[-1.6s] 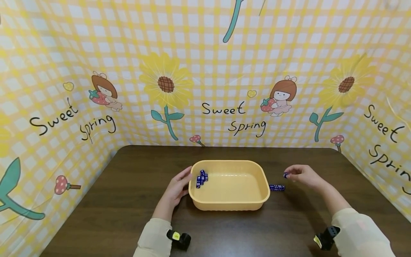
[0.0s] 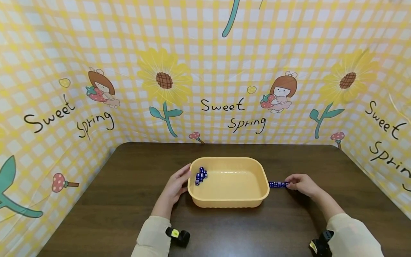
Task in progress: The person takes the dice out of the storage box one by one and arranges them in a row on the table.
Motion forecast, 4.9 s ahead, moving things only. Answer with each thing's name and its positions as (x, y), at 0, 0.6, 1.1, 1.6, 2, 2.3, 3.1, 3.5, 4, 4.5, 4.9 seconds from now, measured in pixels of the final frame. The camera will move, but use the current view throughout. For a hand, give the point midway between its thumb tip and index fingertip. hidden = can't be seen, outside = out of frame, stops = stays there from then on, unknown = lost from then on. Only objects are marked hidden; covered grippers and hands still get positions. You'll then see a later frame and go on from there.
right hand: (278, 183) (279, 182) (280, 174) (271, 162) (260, 157) (249, 155) (222, 158) (212, 162) (201, 167) (194, 173) (193, 178)

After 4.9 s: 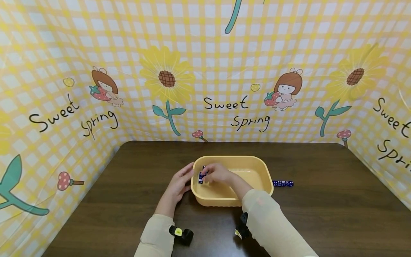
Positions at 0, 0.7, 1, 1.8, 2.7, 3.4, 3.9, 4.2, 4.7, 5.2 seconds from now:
blue die with white pips: (200, 182) (201, 182) (201, 182) (203, 185) (206, 181) (219, 171) (235, 165) (248, 160) (266, 160) (284, 167)
right hand: (196, 177) (194, 180) (194, 181) (195, 185) (199, 181) (211, 171) (228, 164) (240, 160) (259, 159) (277, 165)

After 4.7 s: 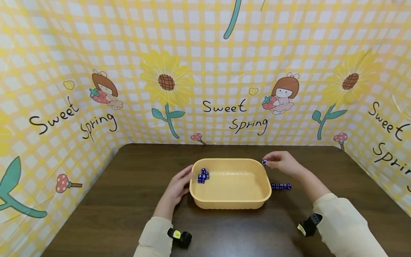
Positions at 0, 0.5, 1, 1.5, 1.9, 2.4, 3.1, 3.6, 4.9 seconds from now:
blue die with white pips: (264, 162) (282, 169) (292, 176) (294, 182) (294, 185) stops
right hand: (257, 161) (275, 168) (285, 175) (286, 180) (286, 183) (285, 184) (284, 183) (287, 173) (255, 152)

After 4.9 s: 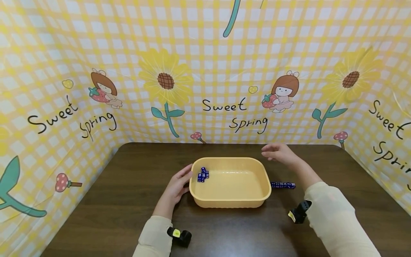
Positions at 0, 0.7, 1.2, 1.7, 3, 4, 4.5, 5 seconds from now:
right hand: (254, 151) (231, 153) (216, 158) (207, 163) (201, 176) (201, 175) (204, 178) (204, 180)

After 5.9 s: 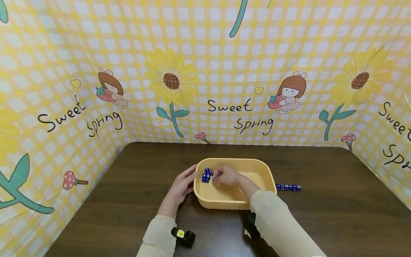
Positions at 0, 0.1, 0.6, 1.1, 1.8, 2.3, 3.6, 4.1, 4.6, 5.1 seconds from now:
blue die with white pips: (215, 180) (215, 179) (216, 172) (233, 162) (261, 156) (282, 161) (305, 185) (304, 188) stops
right hand: (208, 180) (208, 179) (209, 172) (225, 163) (252, 156) (272, 160) (296, 184) stops

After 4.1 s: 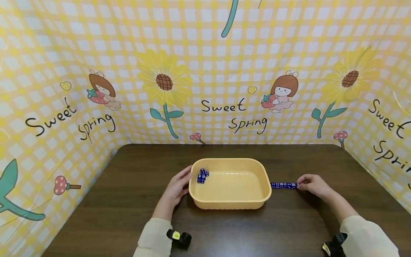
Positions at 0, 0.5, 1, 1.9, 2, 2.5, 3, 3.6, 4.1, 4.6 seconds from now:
right hand: (288, 185) (288, 185) (289, 185) (283, 168) (280, 166) (262, 155) (248, 149) (227, 150) (213, 156) (203, 164)

